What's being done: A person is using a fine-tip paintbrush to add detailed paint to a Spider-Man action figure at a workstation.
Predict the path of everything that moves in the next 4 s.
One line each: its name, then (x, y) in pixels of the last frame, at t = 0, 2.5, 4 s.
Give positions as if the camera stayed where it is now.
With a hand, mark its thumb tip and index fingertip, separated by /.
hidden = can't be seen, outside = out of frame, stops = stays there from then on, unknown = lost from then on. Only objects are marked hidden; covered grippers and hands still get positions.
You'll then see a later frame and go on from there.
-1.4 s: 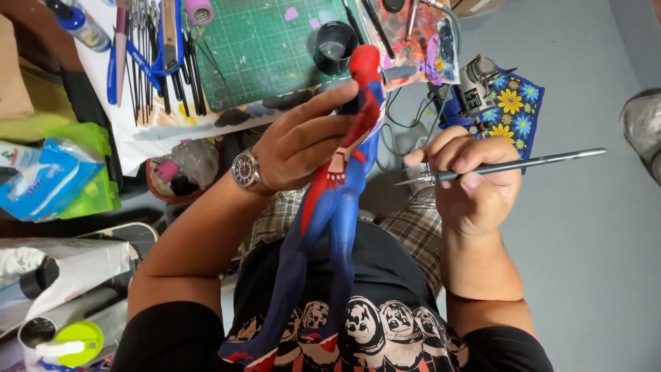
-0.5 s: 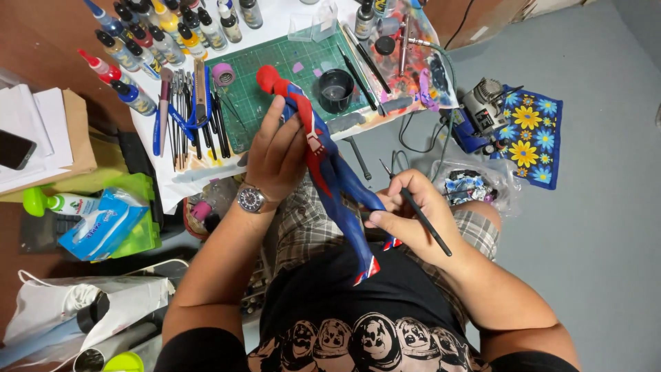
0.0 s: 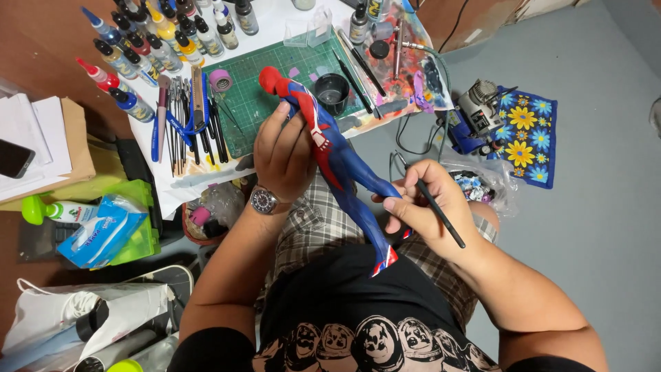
Spider-Man action figure: (333, 160) (359, 170) (353, 211)
fine-tip paintbrush with dark handle: (434, 205) (487, 283) (454, 285)
left hand: (316, 135)/(314, 125) (347, 200)/(382, 137) (357, 217)/(393, 183)
right hand: (389, 205)/(405, 187) (469, 290)/(483, 266) (399, 266)/(405, 259)

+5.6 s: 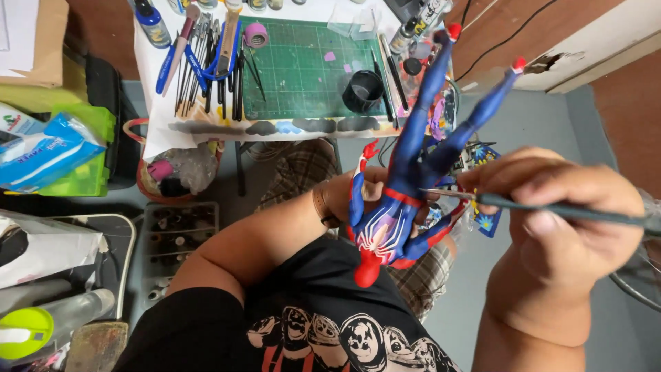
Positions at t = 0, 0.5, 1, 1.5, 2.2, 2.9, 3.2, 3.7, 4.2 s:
Spider-Man action figure: (405, 188) (412, 205) stops
fine-tip paintbrush with dark handle: (547, 209) (493, 156) (489, 163) (488, 162) (494, 189) (490, 189) stops
left hand: (379, 193)/(425, 198) (381, 210)/(429, 225) (386, 210)/(432, 228) (387, 206)/(433, 224) (391, 215)/(427, 216) (389, 214)/(422, 221) (389, 215)/(419, 221) (390, 213)/(419, 219) (391, 213)/(421, 215)
right hand: (528, 217)/(521, 198) (448, 163)/(442, 162) (441, 167)/(440, 166) (437, 164)/(438, 164) (449, 186)/(447, 184) (444, 186)/(444, 183) stops

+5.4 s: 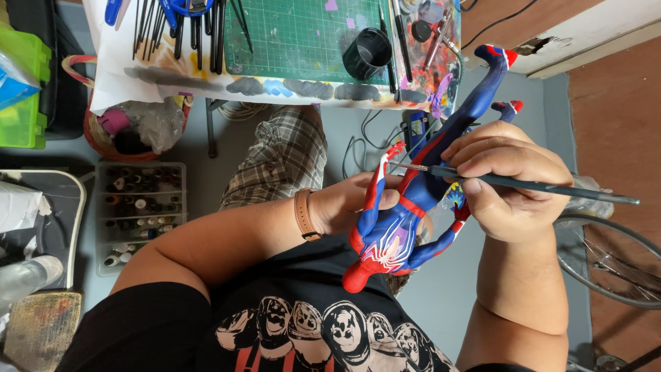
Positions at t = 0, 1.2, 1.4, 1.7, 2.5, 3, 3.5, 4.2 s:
fine-tip paintbrush with dark handle: (514, 183) (509, 182) (508, 182) (508, 182) (506, 182) (504, 179) (503, 179) (504, 157)
left hand: (395, 199)/(424, 207) (393, 199)/(422, 209) (394, 198)/(421, 209) (394, 198)/(419, 209) (393, 197)/(417, 209) (393, 197)/(417, 206) (394, 194)/(415, 206) (391, 180)/(431, 210)
right hand: (464, 176)/(462, 172) (458, 176)/(457, 171) (458, 175)/(457, 171) (457, 175)/(457, 171) (455, 177)/(455, 171) (454, 173)/(454, 170) (454, 173)/(454, 170) (457, 153)/(458, 153)

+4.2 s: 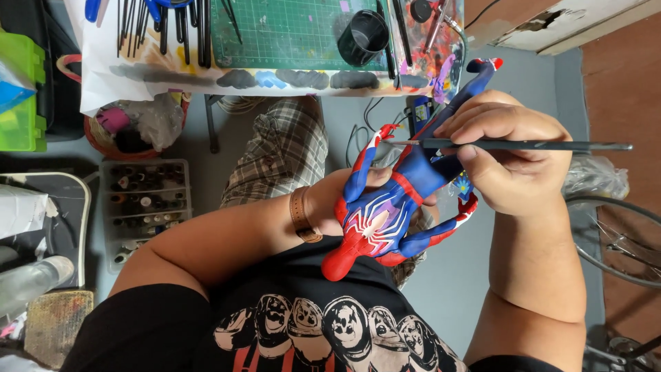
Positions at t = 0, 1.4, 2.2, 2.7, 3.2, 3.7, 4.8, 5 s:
fine-tip paintbrush with dark handle: (508, 145) (497, 148) (494, 149) (499, 144) (497, 139) (494, 139) stops

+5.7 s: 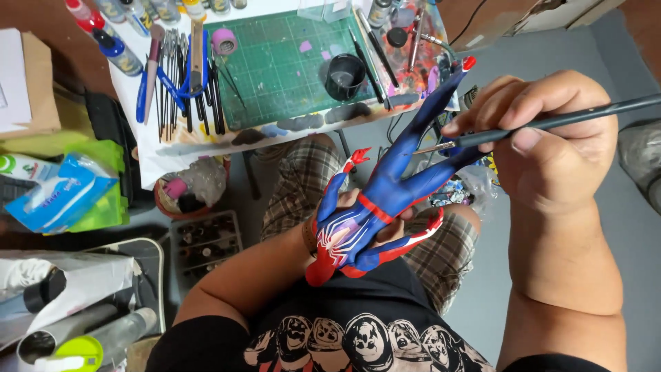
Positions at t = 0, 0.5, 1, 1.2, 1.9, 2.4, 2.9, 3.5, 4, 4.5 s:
Spider-Man action figure: (385, 196) (391, 197) (401, 126) (360, 161) (414, 168) (419, 148) (414, 153) (423, 159) stops
fine-tip paintbrush with dark handle: (537, 125) (570, 133) (607, 242) (613, 248) (613, 214) (611, 288) (495, 239) (501, 215) (497, 214) (495, 214)
left hand: (351, 191)/(405, 215) (370, 195)/(440, 99) (390, 177)/(387, 146) (366, 164)/(366, 129) (377, 137)/(387, 128) (385, 127)/(387, 123) (380, 143)/(369, 149) (409, 163)/(384, 159) (400, 158)/(383, 162) (395, 158)/(386, 155)
right hand: (518, 135)/(513, 123) (561, 140)/(552, 128) outside/(637, 244) (654, 265)/(628, 259) (634, 233)/(626, 224) (629, 303)/(620, 288) (467, 225)/(477, 222) (469, 205)/(478, 203) (462, 203)/(467, 202) (460, 204)/(466, 203)

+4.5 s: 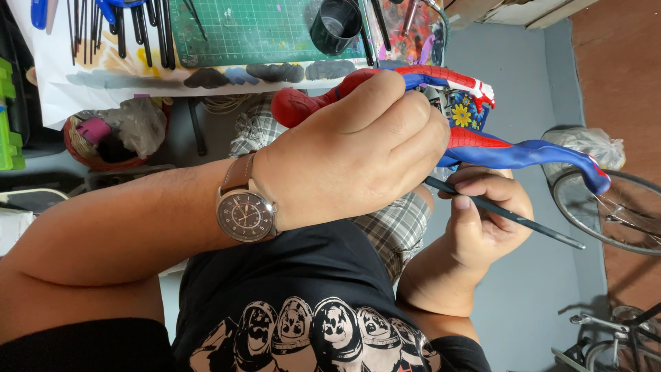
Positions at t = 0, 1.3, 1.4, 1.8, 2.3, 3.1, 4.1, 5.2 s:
Spider-Man action figure: (455, 146) (455, 147) (455, 146) (455, 146) (453, 147) (452, 144) (423, 95) (422, 142)
fine-tip paintbrush with dark handle: (494, 209) (491, 210) (491, 210) (490, 209) (489, 209) (492, 209) (531, 222) (506, 169)
left hand: (425, 138)/(407, 132) (427, 138)/(408, 132) (426, 137)/(407, 131) (426, 136)/(406, 133) (422, 133)/(406, 133) (420, 126)/(402, 136) (402, 69)/(398, 68) (381, 132)/(373, 152)
right hand: (460, 194)/(463, 192) (459, 196)/(460, 193) (459, 196)/(461, 193) (458, 195)/(460, 194) (458, 195)/(460, 194) (462, 195)/(464, 194) (524, 223)/(525, 215) (484, 146)/(488, 146)

